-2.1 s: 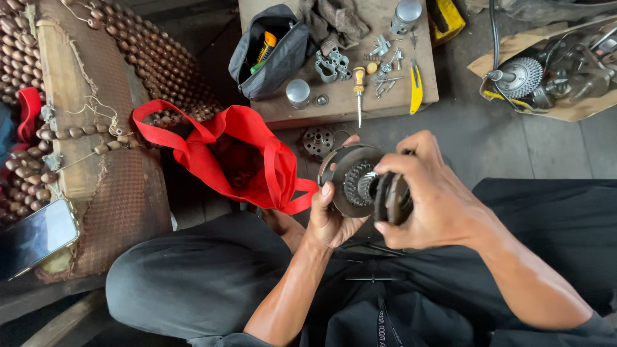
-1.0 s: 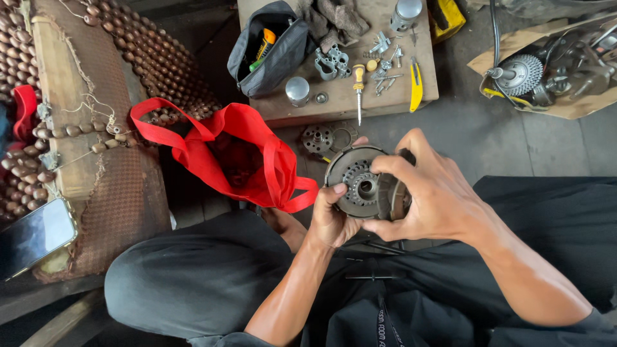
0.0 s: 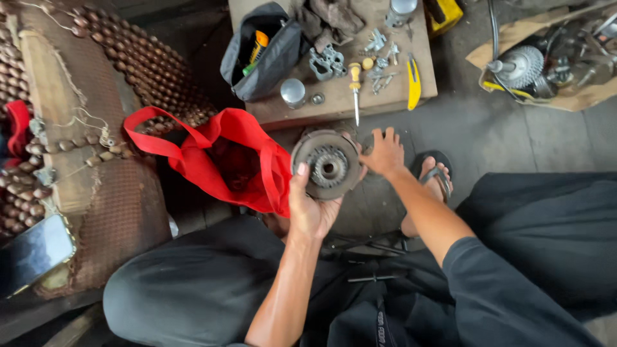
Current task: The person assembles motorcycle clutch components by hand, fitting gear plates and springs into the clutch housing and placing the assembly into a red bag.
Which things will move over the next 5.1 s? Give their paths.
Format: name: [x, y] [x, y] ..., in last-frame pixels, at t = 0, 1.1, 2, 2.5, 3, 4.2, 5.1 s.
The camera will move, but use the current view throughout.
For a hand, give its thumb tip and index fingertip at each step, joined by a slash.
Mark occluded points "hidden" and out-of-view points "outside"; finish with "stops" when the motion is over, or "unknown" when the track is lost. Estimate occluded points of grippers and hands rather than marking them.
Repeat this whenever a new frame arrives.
perforated steel clutch housing: [325, 164] [341, 175] [333, 181] [337, 185] [339, 194] [335, 188] [348, 197]
dark steel gear hub with flange: [328, 167] [349, 179] [356, 183] [359, 185] [355, 195] [359, 193] [361, 204]
left hand: [306, 158]/[324, 137] [296, 170]/[338, 149] [314, 190]/[336, 169] [319, 201]/[339, 167] [305, 186]/[338, 151] [302, 178]/[332, 141] [305, 180]/[349, 144]
right hand: [356, 153]/[375, 135] [338, 189]/[366, 170] [351, 203]/[372, 172] [355, 205]/[373, 173] [355, 215]/[351, 181] [366, 213]/[361, 180] [358, 225]/[364, 191]

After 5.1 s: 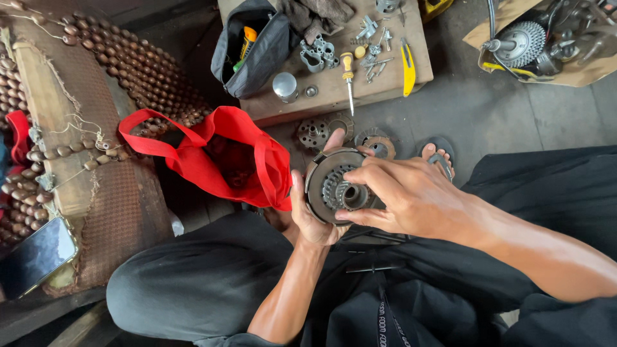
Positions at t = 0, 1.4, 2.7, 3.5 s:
perforated steel clutch housing: [336, 185] [342, 176] [347, 175] [330, 158]
dark steel gear hub with flange: [347, 191] [361, 174] [362, 173] [403, 121]
left hand: [292, 170]/[336, 132] [328, 179]/[327, 141] [333, 177]/[329, 142] [327, 142]/[323, 137]
right hand: [342, 211]/[345, 177] [367, 173]/[371, 169] [368, 165]/[367, 170] [402, 115]/[419, 114]

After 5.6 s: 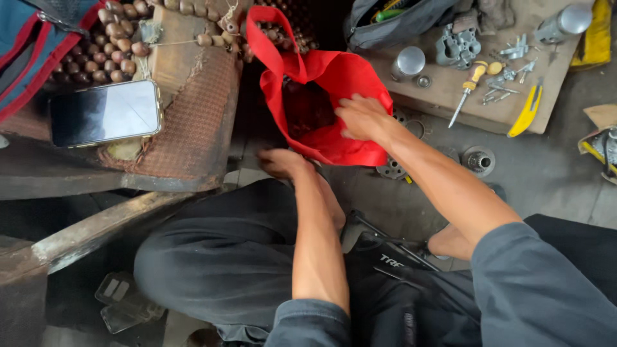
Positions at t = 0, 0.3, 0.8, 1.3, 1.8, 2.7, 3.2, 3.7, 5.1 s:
red fabric bag: [323, 106] [330, 105] [323, 91] [328, 94] [319, 97] [327, 94] [329, 87] [333, 96] [337, 87]
left hand: [255, 154]/[265, 155] [278, 103]/[253, 108] [261, 116]/[268, 87] [282, 87]/[286, 48] [261, 103]/[266, 41] [266, 102]/[271, 25] [268, 101]/[272, 27] [267, 102]/[269, 27] [289, 90]/[278, 20]
right hand: [342, 131]/[339, 115] [362, 144]/[353, 93] [355, 121]/[348, 48] [335, 99]/[329, 96] [298, 61]/[295, 76] [302, 82]/[296, 82] [312, 73]/[306, 56] [310, 80]/[315, 64] [337, 77]/[341, 62]

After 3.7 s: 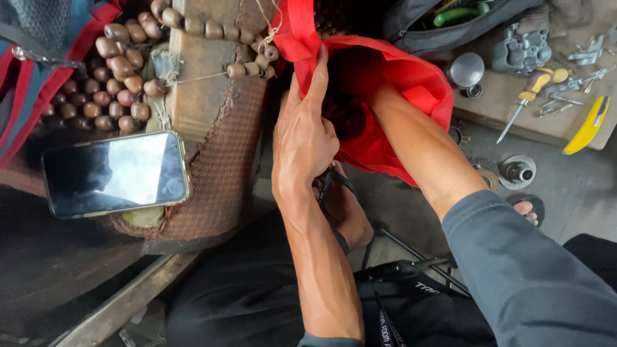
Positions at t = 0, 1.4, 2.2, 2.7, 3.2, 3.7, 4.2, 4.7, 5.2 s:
red fabric bag: [371, 104] [380, 100] [483, 154] [459, 170] stops
left hand: [312, 133]/[323, 46] [340, 120]/[336, 38] [509, 124]/[516, 89] outside outside outside outside outside outside
right hand: [336, 77]/[343, 58] [380, 85]/[384, 66] outside outside outside outside outside outside outside

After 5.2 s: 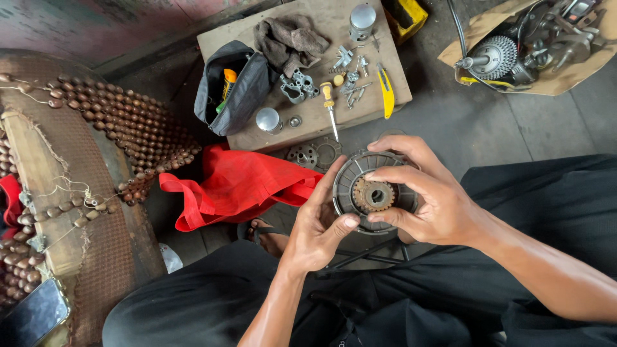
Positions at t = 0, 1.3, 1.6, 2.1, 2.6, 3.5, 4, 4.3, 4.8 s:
perforated steel clutch housing: [374, 192] [356, 180] [349, 189] [358, 201] [358, 206] [358, 203] [372, 209] [359, 203] [352, 203]
rusty gear hub with friction plates: [374, 194] [356, 183] [349, 194] [360, 204] [358, 208] [359, 206] [372, 210] [359, 204] [356, 205]
left hand: [359, 213]/[341, 156] [336, 200]/[326, 158] [328, 197]/[325, 162] [338, 199]/[339, 167] [334, 198]/[338, 166] [336, 196]/[340, 168] [357, 206]/[357, 174] [314, 194]/[342, 171] [302, 193]/[339, 167]
right hand: [369, 214]/[372, 178] [349, 206]/[353, 165] [353, 218]/[359, 161] [366, 172]/[357, 163] [374, 171]/[362, 177] [362, 174]/[362, 176] [379, 164]/[375, 160] [378, 193]/[376, 166] [354, 219]/[358, 194]

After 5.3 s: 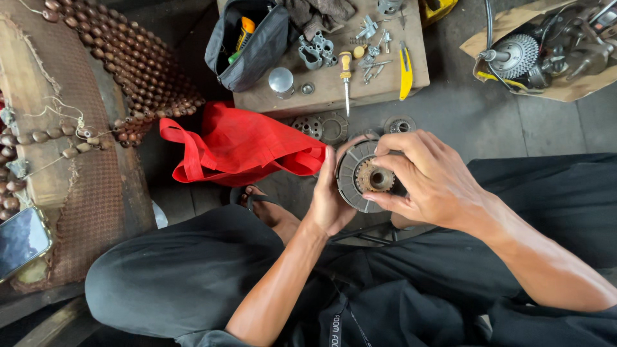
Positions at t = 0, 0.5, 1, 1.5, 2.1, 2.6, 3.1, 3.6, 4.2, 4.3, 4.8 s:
perforated steel clutch housing: [329, 164] [329, 164] [329, 164] [329, 164] [329, 164] [329, 164] hidden hidden hidden [348, 163] [382, 166]
perforated steel clutch housing: [369, 176] [367, 178] [355, 175] [356, 173] [287, 142] [299, 143] [301, 141] [302, 141] [302, 142] [302, 142] [330, 152]
rusty gear hub with friction plates: [376, 177] [363, 177] [367, 170] [402, 155] [377, 166] [351, 183] [351, 185] [356, 188] stops
left hand: [324, 147]/[365, 136] [335, 156]/[369, 139] [342, 167]/[359, 129] [326, 156]/[360, 126] [245, 133]/[276, 98] [261, 131]/[291, 102] [255, 128]/[298, 105] [255, 127]/[300, 103] [256, 123]/[298, 104] [256, 126]/[295, 103] [297, 140]/[319, 110]
right hand: [366, 192]/[375, 162] [368, 194]/[373, 162] [388, 190]/[398, 151] [417, 170]/[426, 133] [376, 175]/[385, 158] [356, 186]/[357, 180] [354, 186]/[362, 172] [335, 175]/[343, 163] [330, 174]/[340, 162] [348, 166]/[355, 156] [391, 163]/[375, 150]

